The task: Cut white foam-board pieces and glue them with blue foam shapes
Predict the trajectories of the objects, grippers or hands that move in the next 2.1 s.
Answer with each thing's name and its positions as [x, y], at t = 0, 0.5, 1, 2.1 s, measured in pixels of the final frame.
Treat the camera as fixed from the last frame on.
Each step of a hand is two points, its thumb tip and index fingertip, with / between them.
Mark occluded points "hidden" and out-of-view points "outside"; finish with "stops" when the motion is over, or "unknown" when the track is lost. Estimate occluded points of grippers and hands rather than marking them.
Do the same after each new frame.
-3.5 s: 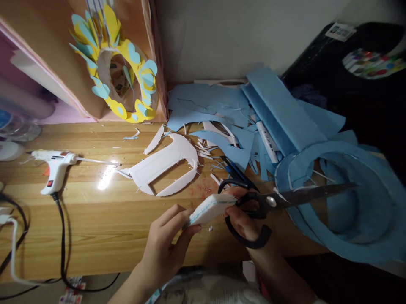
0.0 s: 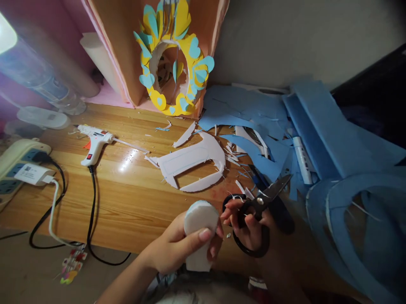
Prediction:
black-handled scissors: [248, 209] [256, 212] [242, 186] [288, 200]
rounded white foam-board strip: [200, 235] [220, 227] [211, 219] [235, 225]
left hand: [210, 228]/[219, 238] [231, 235]/[238, 244] [210, 199]/[230, 221] [216, 258]/[233, 236]

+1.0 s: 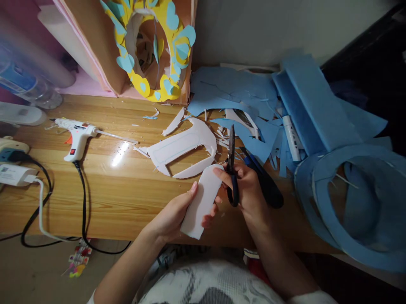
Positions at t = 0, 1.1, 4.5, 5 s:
black-handled scissors: [231, 167] [274, 174] hidden hidden
rounded white foam-board strip: [202, 201] [224, 203] [179, 198] [183, 186]
left hand: [200, 182]/[220, 201] [205, 235]/[222, 213] [162, 191]/[168, 189] [170, 187]/[169, 182]
right hand: [213, 169]/[218, 173] [255, 184]/[254, 192] unknown

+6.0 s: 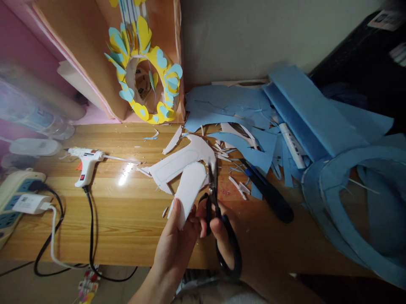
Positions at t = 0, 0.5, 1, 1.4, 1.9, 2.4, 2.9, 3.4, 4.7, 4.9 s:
black-handled scissors: [214, 205] [271, 189] [236, 214] [216, 226] [222, 222] [223, 219] [262, 187] [295, 164] [276, 168] [276, 168]
rounded white foam-board strip: [189, 193] [222, 215] [204, 216] [188, 221] [187, 221] [185, 212] [194, 219] [230, 212] [210, 212] [210, 212]
white foam-board sheet with cutout: [179, 159] [179, 159] [179, 159] [179, 159] [179, 159] [179, 159] [179, 159] [179, 159] [179, 157] [194, 169]
left hand: [182, 198]/[194, 200] [208, 230]/[210, 222] [198, 212]/[202, 217] [194, 217]/[195, 212] [195, 218]/[194, 212] [197, 215]/[201, 216] [189, 212]/[195, 219] [229, 195]/[221, 211] [172, 161]/[170, 169] [185, 176]/[178, 189]
right hand: [207, 221]/[197, 218] [233, 203]/[231, 196] [218, 236]/[209, 208] [206, 239]/[220, 211] [215, 231]/[226, 216] [221, 231]/[234, 219] [261, 194]/[248, 205] [284, 169]/[289, 180] [209, 196]/[204, 187] [202, 193]/[203, 189]

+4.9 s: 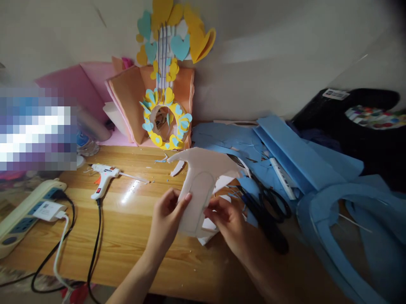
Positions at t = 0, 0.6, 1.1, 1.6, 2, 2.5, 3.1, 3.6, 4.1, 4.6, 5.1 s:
white foam-board sheet with cutout: [198, 189] [202, 202] [205, 199] [214, 197] [217, 197] [198, 215] [203, 226] [192, 220] [191, 219] [189, 219] [187, 215]
blue and black utility knife: [265, 222] [265, 222] [265, 222] [265, 222] [265, 222] [265, 222] [265, 222] [265, 222] [251, 211] [206, 208] [180, 204]
left hand: [191, 193]/[184, 206] [196, 203]/[190, 215] [196, 213]/[194, 216] [205, 228]/[205, 228] [210, 233]/[205, 239] [175, 205]/[184, 194] [193, 236]/[201, 228] [182, 238]/[191, 220] [177, 201]/[163, 184] [179, 201]/[169, 186] [178, 200]/[168, 186]
right hand: [203, 210]/[204, 208] [212, 218]/[210, 220] [209, 222]/[207, 213] [215, 210]/[212, 204] [217, 205]/[216, 200] [206, 229]/[207, 229] [219, 202]/[209, 190] [259, 217]/[265, 207] [257, 220]/[264, 212] [217, 216]/[216, 197] [198, 213]/[191, 197]

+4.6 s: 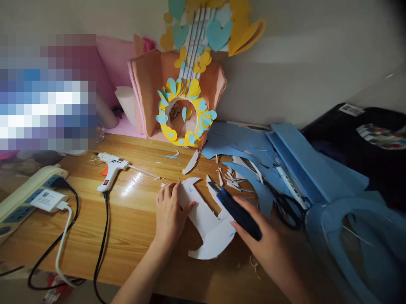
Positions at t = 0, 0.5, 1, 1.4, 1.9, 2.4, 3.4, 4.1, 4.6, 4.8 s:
white foam-board sheet with cutout: [204, 220] [202, 216] [202, 216] [202, 216] [202, 216] [202, 216] [202, 216] [204, 217] [199, 216] [195, 217]
blue and black utility knife: [238, 213] [198, 205] [201, 207] [213, 219] [228, 229] [239, 239] [224, 229] [242, 213] [221, 223] [197, 226]
left hand: [192, 200]/[182, 183] [192, 199]/[181, 183] [189, 197]/[180, 184] [192, 198]/[181, 183] [193, 198]/[180, 183] [193, 198]/[180, 183] [195, 202]/[183, 182] [196, 203]/[182, 185] [169, 205]/[167, 204] [170, 205]/[168, 207]
right hand: [237, 220]/[236, 200] [215, 215]/[207, 198] [232, 224]/[209, 203] [243, 237]/[219, 211] [249, 245]/[227, 221] [267, 260]/[237, 229] [254, 215]/[228, 219] [276, 203]/[245, 207] [238, 222]/[223, 201] [217, 223]/[201, 207]

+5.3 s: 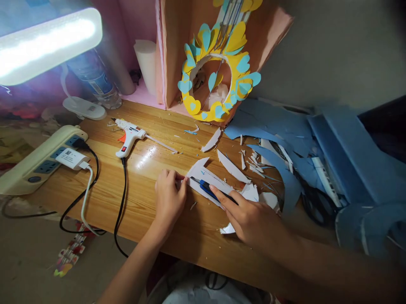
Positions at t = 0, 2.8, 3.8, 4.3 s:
blue and black utility knife: [214, 192] hidden [228, 205] hidden

